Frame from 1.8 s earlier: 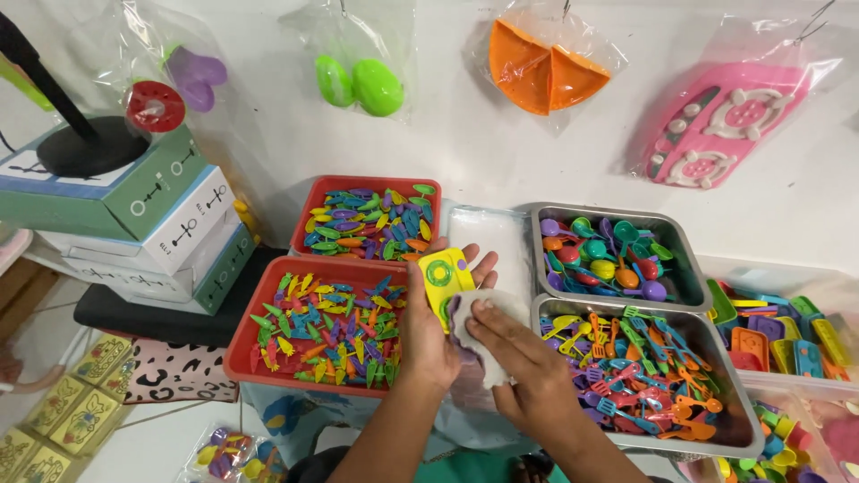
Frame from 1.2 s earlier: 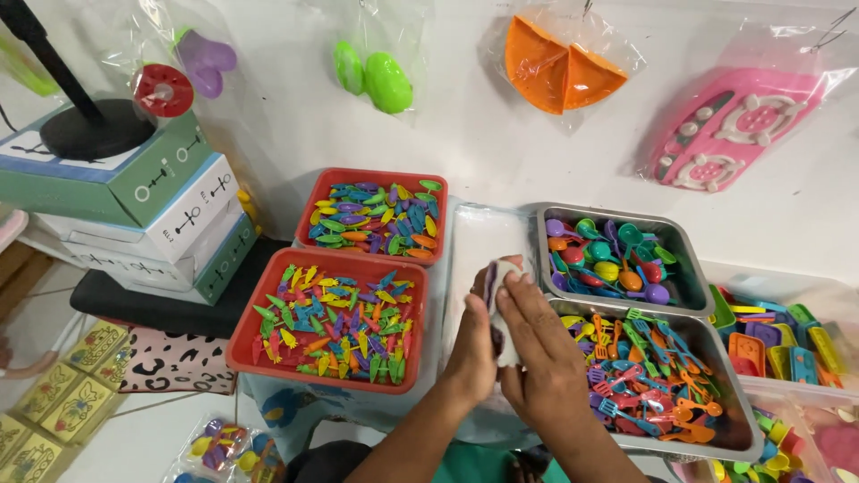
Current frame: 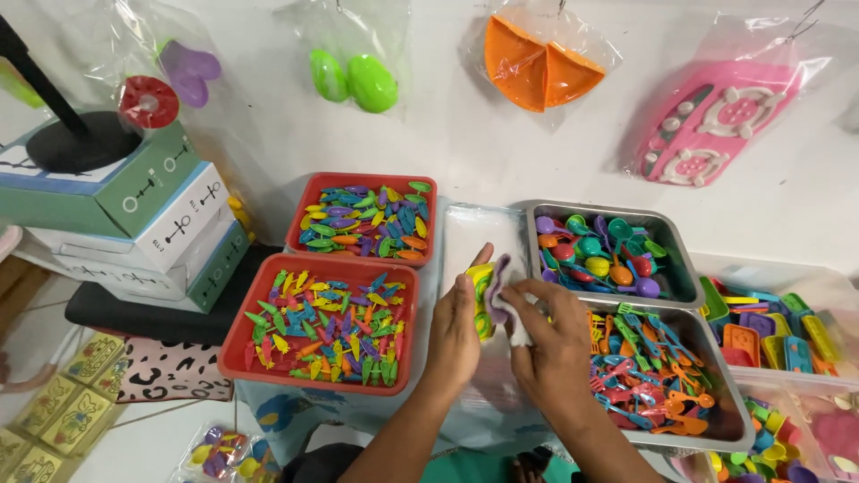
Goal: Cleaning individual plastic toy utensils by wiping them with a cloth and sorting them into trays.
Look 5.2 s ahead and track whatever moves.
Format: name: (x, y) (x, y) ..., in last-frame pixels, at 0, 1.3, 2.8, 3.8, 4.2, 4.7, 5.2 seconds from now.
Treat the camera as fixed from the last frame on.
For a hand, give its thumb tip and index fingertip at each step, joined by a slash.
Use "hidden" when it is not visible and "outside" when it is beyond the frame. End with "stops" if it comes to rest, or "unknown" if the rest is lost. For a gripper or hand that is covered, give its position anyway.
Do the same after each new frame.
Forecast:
grey and purple cloth: (503, 298) (484, 323) (529, 301) (548, 320) (601, 318) (571, 336) (539, 338)
yellow toy stove: (481, 298) (449, 283) (499, 294) (473, 279) (490, 300) (470, 295) (470, 295)
left hand: (461, 280)/(491, 249) (411, 273)/(450, 234) (494, 294)/(523, 261) (464, 257)/(470, 232) (507, 284)/(487, 259) (569, 311)/(535, 347) (546, 326)/(537, 322)
right hand: (521, 345)/(502, 292) (495, 369)/(480, 314) (526, 331)/(523, 295) (565, 346)/(536, 298) (622, 290)/(624, 318) (581, 306)/(584, 315) (550, 315)/(550, 316)

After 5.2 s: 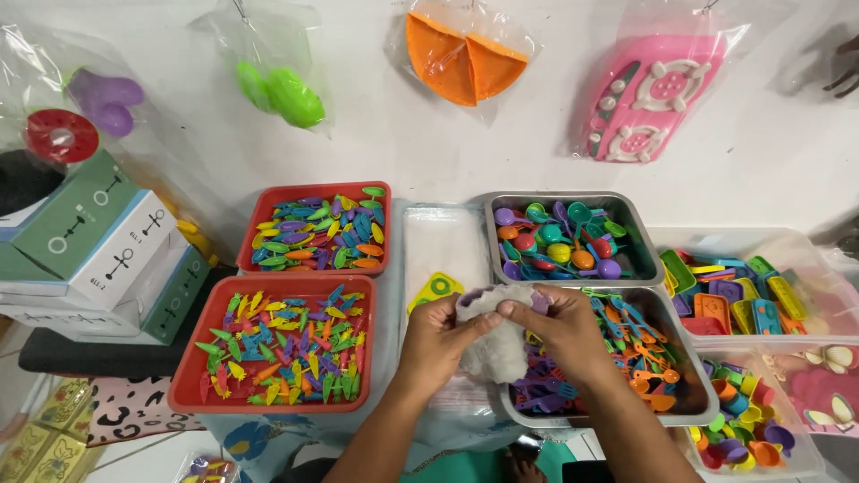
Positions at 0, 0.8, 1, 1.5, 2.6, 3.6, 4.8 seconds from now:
grey and purple cloth: (495, 333) (484, 329) (476, 342) (438, 331) hidden (440, 318) (452, 302)
small yellow toy pot: hidden hidden hidden hidden hidden (700, 313) (462, 304)
left hand: (499, 320)/(491, 317) (484, 305)/(470, 330) (488, 310)/(478, 312) (423, 310)/(431, 309) unknown
right hand: (504, 309)/(505, 309) (512, 300)/(501, 292) (492, 326)/(491, 307) (782, 364)/(796, 338) (749, 422)/(755, 389) (715, 313)/(697, 303) (458, 324)/(465, 278)

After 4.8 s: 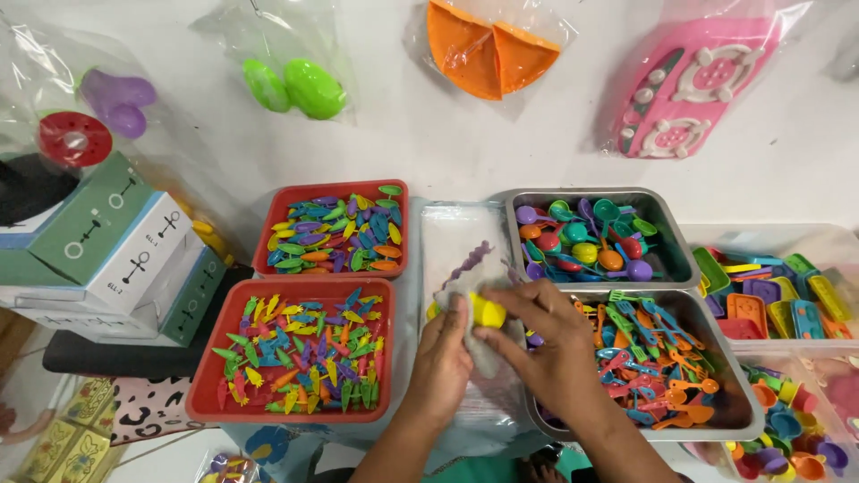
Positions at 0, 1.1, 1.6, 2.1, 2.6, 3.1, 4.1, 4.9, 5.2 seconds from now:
grey and purple cloth: (476, 306) (487, 308) (500, 315) (505, 332) (483, 345) (489, 338) (495, 345) (484, 320) (492, 338)
small yellow toy pot: (489, 310) (534, 294) (525, 291) (515, 300) (498, 334) (502, 325) (515, 328) (509, 311) (516, 326)
left hand: (454, 305)/(479, 330) (466, 302)/(491, 316) (455, 317)/(495, 295) (489, 319)/(507, 296) (480, 323)/(491, 296) (475, 321)/(482, 300) (492, 321)/(507, 328) (459, 311)/(492, 301) (497, 331)/(502, 317)
right hand: (485, 330)/(492, 284) (524, 319)/(543, 265) (509, 321)/(530, 280) (512, 332)/(521, 280) (495, 371)/(490, 322) (490, 364)/(504, 305) (504, 362)/(515, 312) (507, 339)/(520, 296) (507, 357)/(506, 312)

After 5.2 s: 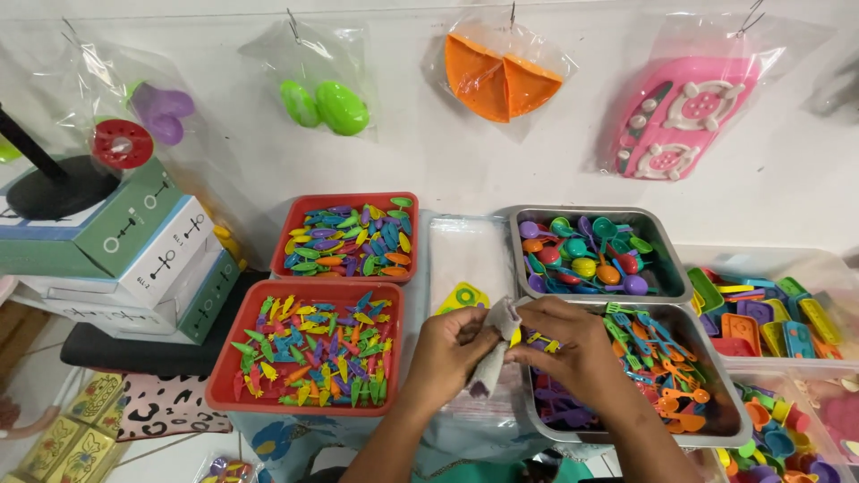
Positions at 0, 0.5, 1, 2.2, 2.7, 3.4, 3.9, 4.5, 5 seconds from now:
small yellow toy pot: (515, 333) (500, 316) (507, 313) (506, 317) (508, 312) (500, 316) (515, 324) (510, 338) (500, 310)
left hand: (497, 338)/(502, 325) (486, 330)/(492, 315) (492, 327)/(496, 314) (496, 327)/(501, 309) (493, 327)/(498, 315) (485, 322)/(489, 308) (492, 332)/(492, 297) (502, 336)/(503, 303) (487, 325)/(487, 316)
right hand: (506, 363)/(506, 319) (500, 343)/(499, 305) (506, 336)/(504, 299) (582, 469)/(607, 465) (509, 330)/(506, 307) (500, 341)/(491, 298) (516, 340)/(508, 314) (513, 323)/(506, 307) (512, 328)/(503, 304)

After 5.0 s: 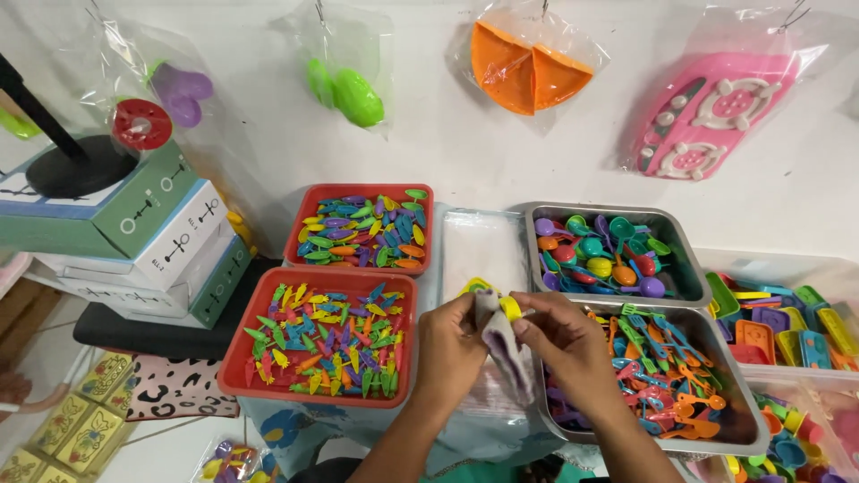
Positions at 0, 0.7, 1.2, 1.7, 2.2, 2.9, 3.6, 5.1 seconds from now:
grey and purple cloth: (502, 346) (507, 330) (485, 314) (512, 344) (514, 349) (508, 333) (518, 343) (403, 297)
yellow toy stove: (474, 288) (474, 288) (474, 288) (474, 288) (474, 288) (474, 288) (474, 288) (454, 310)
small yellow toy pot: (510, 309) (532, 313) (514, 317) (530, 338) (532, 341) (535, 332) hidden (463, 288)
left hand: (496, 323)/(497, 314) (500, 319)/(500, 288) (479, 299)/(475, 260) (515, 335)/(505, 308) (508, 348)/(523, 311) (501, 320)/(511, 304) (516, 310)/(513, 329) (387, 269)/(387, 265)
right hand: (522, 327)/(513, 302) (532, 335)/(528, 292) (527, 325)/(522, 293) (525, 324)/(516, 327) (526, 324)/(517, 328) (540, 328)/(539, 312) (524, 338)/(530, 305) (460, 322)/(479, 288)

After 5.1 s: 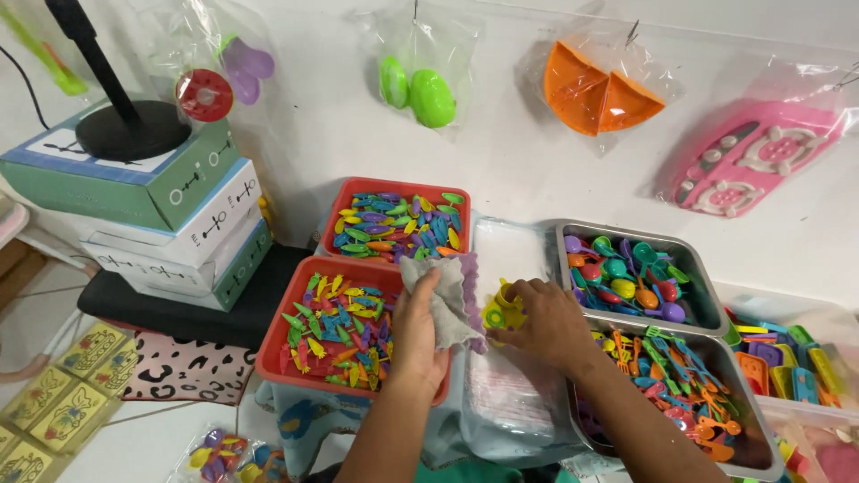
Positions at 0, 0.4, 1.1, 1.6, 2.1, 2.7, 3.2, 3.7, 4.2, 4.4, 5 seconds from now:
grey and purple cloth: (446, 301) (451, 305) (497, 317) (513, 310) (536, 316) (531, 321) (530, 331) (522, 328) (547, 338) (533, 318) (538, 315)
yellow toy stove: (501, 319) (509, 269) (548, 263) stops
small yellow toy pot: (510, 298) (518, 255) (533, 248) stops
teal toy ladle: hidden hidden hidden (657, 245) (557, 300) (600, 307) (599, 313) (580, 323) (630, 307) (596, 317) (543, 308)
left hand: (437, 271)/(429, 266) (437, 279)/(444, 282) (490, 284)/(498, 298) (498, 284)/(510, 309) (526, 314)/(541, 316) (542, 310)/(529, 313) (544, 322)/(535, 307) (521, 298)/(518, 305) (543, 326)/(542, 337) (537, 321)/(531, 322) (542, 325)/(542, 313)
right hand: (490, 331)/(510, 299) (490, 284)/(518, 251) (608, 281)/(626, 273) (653, 251)/(640, 254) (576, 322)/(568, 313) (607, 329)/(587, 335) (542, 357)/(580, 346) (544, 356)/(564, 357) (601, 324)/(601, 335) (604, 336)/(585, 340) (561, 350)/(544, 335)

